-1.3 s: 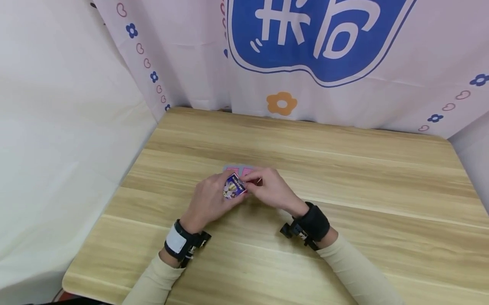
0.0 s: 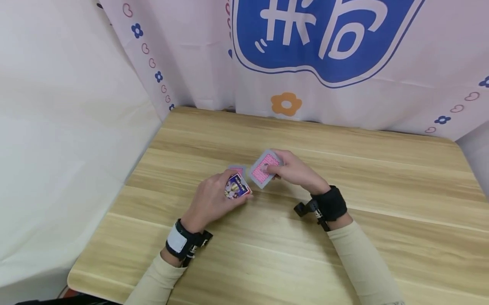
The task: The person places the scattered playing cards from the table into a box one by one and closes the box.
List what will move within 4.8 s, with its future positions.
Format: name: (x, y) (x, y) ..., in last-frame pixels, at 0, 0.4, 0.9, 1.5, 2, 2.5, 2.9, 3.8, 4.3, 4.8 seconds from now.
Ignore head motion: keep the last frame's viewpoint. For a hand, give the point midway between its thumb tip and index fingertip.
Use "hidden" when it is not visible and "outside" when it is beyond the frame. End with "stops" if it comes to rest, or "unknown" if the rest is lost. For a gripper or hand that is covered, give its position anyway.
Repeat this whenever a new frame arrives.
pink-backed playing card: (265, 169) (266, 177) (258, 174) (247, 176) (243, 179) hidden hidden hidden hidden hidden
pink-backed playing card: (237, 171) (237, 171) (237, 171) (237, 171) (237, 171) (237, 171) (237, 171) (259, 166) (269, 178) (264, 178)
left hand: (239, 184) (242, 187) (241, 186) (237, 182) (237, 182) (238, 183) (232, 182) (232, 180) (243, 188) (245, 191)
right hand: (256, 167) (255, 173) (248, 172) (250, 167) (245, 177) (241, 184) (241, 171) (250, 166) (259, 176) (255, 178)

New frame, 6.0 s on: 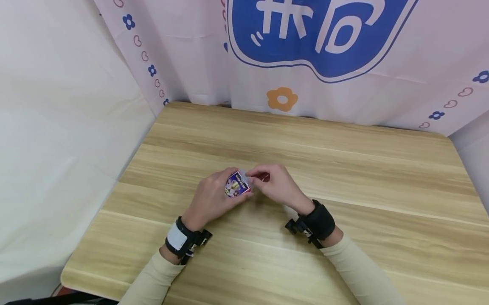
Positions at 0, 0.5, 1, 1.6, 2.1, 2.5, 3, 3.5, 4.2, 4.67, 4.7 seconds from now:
blue playing card box: (235, 186) (236, 187) (257, 163) (309, 142) (304, 149) (297, 155) (295, 146) stops
left hand: (238, 183) (239, 182) (261, 151) (292, 126) (291, 128) (286, 134) (300, 138) (309, 146) (307, 148) (304, 149) (303, 149)
right hand: (242, 179) (243, 183) (267, 148) (324, 127) (316, 132) (311, 130) (312, 130) (318, 128) (318, 129) (313, 132) (312, 132)

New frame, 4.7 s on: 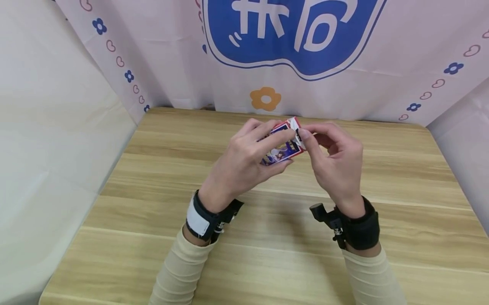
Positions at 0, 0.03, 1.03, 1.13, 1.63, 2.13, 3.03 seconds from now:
left hand: (286, 150) (286, 150) (289, 151) (289, 151) (291, 151) (282, 140) (274, 137)
right hand: (294, 131) (294, 131) (295, 133) (296, 133) (296, 133) (288, 137) (269, 141)

